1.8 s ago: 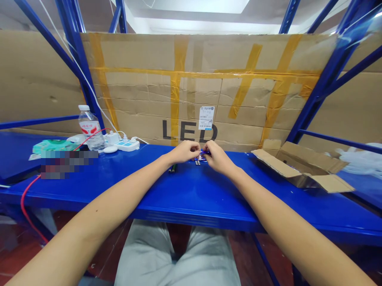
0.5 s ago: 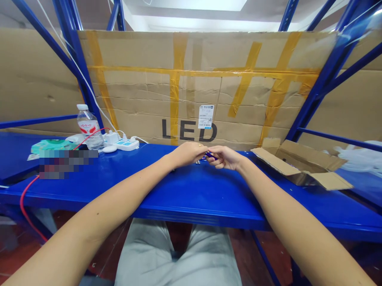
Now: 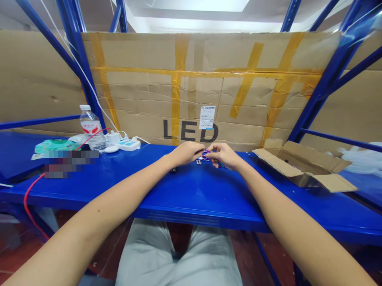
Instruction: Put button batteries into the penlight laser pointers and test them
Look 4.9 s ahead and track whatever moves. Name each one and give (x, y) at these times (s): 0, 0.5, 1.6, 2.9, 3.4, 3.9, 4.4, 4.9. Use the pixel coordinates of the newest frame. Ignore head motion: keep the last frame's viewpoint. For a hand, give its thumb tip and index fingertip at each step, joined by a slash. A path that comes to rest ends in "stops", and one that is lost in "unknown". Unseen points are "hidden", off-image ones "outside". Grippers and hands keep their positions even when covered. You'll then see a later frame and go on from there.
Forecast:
purple penlight laser pointer: (205, 153) (205, 152) (202, 150) (202, 144) (202, 146) stops
left hand: (204, 152)/(201, 156) (204, 153)/(203, 155) (203, 153)/(202, 152) (205, 147)/(203, 149) (206, 150)/(206, 149) stops
right hand: (203, 156)/(208, 154) (205, 152)/(210, 157) (203, 150)/(205, 152) (206, 147)/(211, 149) (208, 150)/(212, 150) stops

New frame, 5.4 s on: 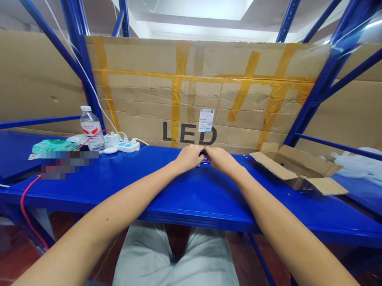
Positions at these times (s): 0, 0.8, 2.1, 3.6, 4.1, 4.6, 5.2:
left hand: (202, 155)/(205, 155) (199, 151)/(200, 145) (179, 128)/(196, 138) stops
right hand: (210, 156)/(205, 155) (209, 151)/(210, 152) (202, 153)/(200, 159) (206, 151)/(200, 151) (206, 152)/(201, 152) (207, 151)/(201, 152) (209, 149)/(203, 150)

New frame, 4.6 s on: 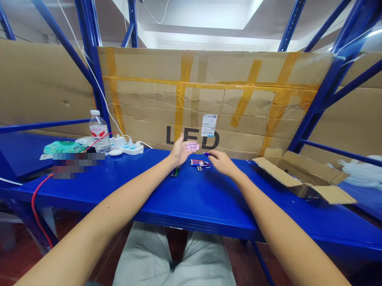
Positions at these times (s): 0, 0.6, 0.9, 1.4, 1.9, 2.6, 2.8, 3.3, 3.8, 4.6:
purple penlight laser pointer: (208, 155) (211, 153) (212, 152) (213, 154) (213, 151) (213, 152) (220, 150) (220, 151) (219, 151) (206, 161)
left hand: (182, 133)/(198, 142) (182, 133)/(197, 142) (182, 133)/(197, 142) (181, 133)/(196, 141) (181, 133)/(195, 141) (198, 148)/(197, 143) (205, 150)/(202, 145) (206, 150)/(203, 146) (206, 150)/(204, 147) (201, 158)/(204, 154)
right hand: (209, 156)/(203, 156) (211, 154)/(206, 154) (211, 154)/(206, 154) (211, 155)/(206, 155) (211, 154)/(206, 152) (210, 152)/(209, 155) (213, 145)/(215, 150) (214, 143)/(212, 149) (213, 144)/(215, 150) (204, 163)/(208, 165)

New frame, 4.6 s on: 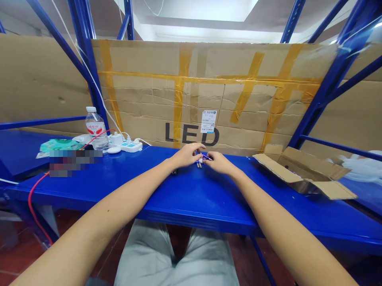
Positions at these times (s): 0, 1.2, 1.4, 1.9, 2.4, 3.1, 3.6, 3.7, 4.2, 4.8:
purple penlight laser pointer: (206, 157) (198, 156) (196, 156) (196, 156) (196, 156) (196, 156) hidden hidden hidden hidden
green penlight laser pointer: (175, 171) (175, 171) (175, 171) (175, 171) (177, 169) (205, 173) (215, 166) (215, 166) (215, 167) (206, 167)
left hand: (201, 155)/(204, 150) (192, 155)/(191, 157) (193, 154)/(191, 158) (180, 157)/(181, 159) (177, 161)/(178, 163) (185, 169)/(186, 170) (199, 166)/(200, 167) (200, 165)/(200, 166) (198, 166)/(198, 167) (191, 167)/(195, 169)
right hand: (204, 160)/(208, 162) (207, 157)/(201, 156) (207, 157)/(200, 156) (202, 154)/(195, 155) (187, 168)/(176, 168) (205, 175)/(202, 170) (214, 164)/(212, 157) (214, 165)/(212, 158) (213, 165)/(211, 158) (204, 168)/(205, 165)

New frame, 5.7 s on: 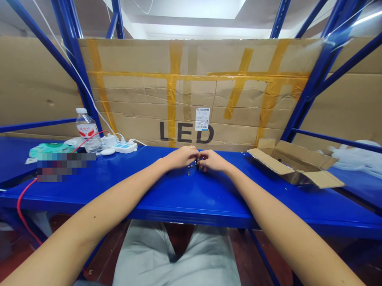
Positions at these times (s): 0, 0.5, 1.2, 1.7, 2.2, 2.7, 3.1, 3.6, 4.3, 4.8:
green penlight laser pointer: (199, 161) (201, 163) (200, 161) (201, 162) (199, 160) (199, 160) (201, 153) (200, 157) (204, 152) (201, 152)
silver button battery: (189, 174) (189, 174) (189, 174) (189, 174) (189, 174) (189, 174) (189, 173) (194, 151) (196, 151) hidden
left hand: (195, 158)/(198, 160) (187, 167)/(189, 168) (199, 160)/(200, 161) (192, 164)/(192, 165) (191, 163)/(191, 164) (198, 157)/(199, 160) (187, 171)/(191, 170) (194, 155)/(195, 155) (198, 150)/(197, 152) (201, 151)/(199, 153)
right hand: (199, 164)/(197, 162) (204, 167)/(198, 165) (202, 166)/(198, 163) (204, 165)/(199, 162) (201, 165)/(199, 162) (199, 163)/(198, 162) (201, 156)/(199, 154) (200, 160)/(198, 159) (200, 154)/(202, 152) (200, 151)/(203, 155)

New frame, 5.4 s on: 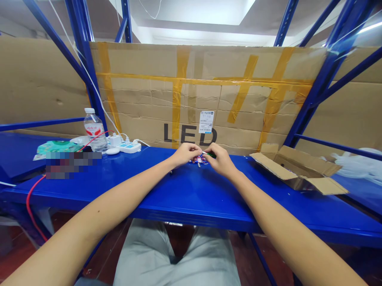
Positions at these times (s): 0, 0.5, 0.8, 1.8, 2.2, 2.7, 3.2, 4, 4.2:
green penlight laser pointer: (205, 153) (207, 155) (206, 152) (210, 161) (205, 157) (202, 155) (192, 149) (198, 155) (197, 154)
penlight end cap with keychain clip: hidden hidden hidden hidden hidden hidden (220, 165) (205, 154) (204, 155)
left hand: (203, 152)/(202, 155) (204, 152)/(202, 154) (204, 152)/(202, 154) (205, 158)/(204, 160) (204, 157)/(203, 159) (203, 155)/(203, 156) (191, 142)/(187, 142) (203, 157)/(204, 155) (203, 156)/(202, 157)
right hand: (205, 154)/(207, 156) (206, 156)/(207, 154) (205, 153)/(206, 156) (204, 158)/(210, 155) (200, 160)/(207, 156) (204, 156)/(206, 154) (218, 165)/(222, 166) (203, 155)/(206, 156) (202, 157)/(204, 159)

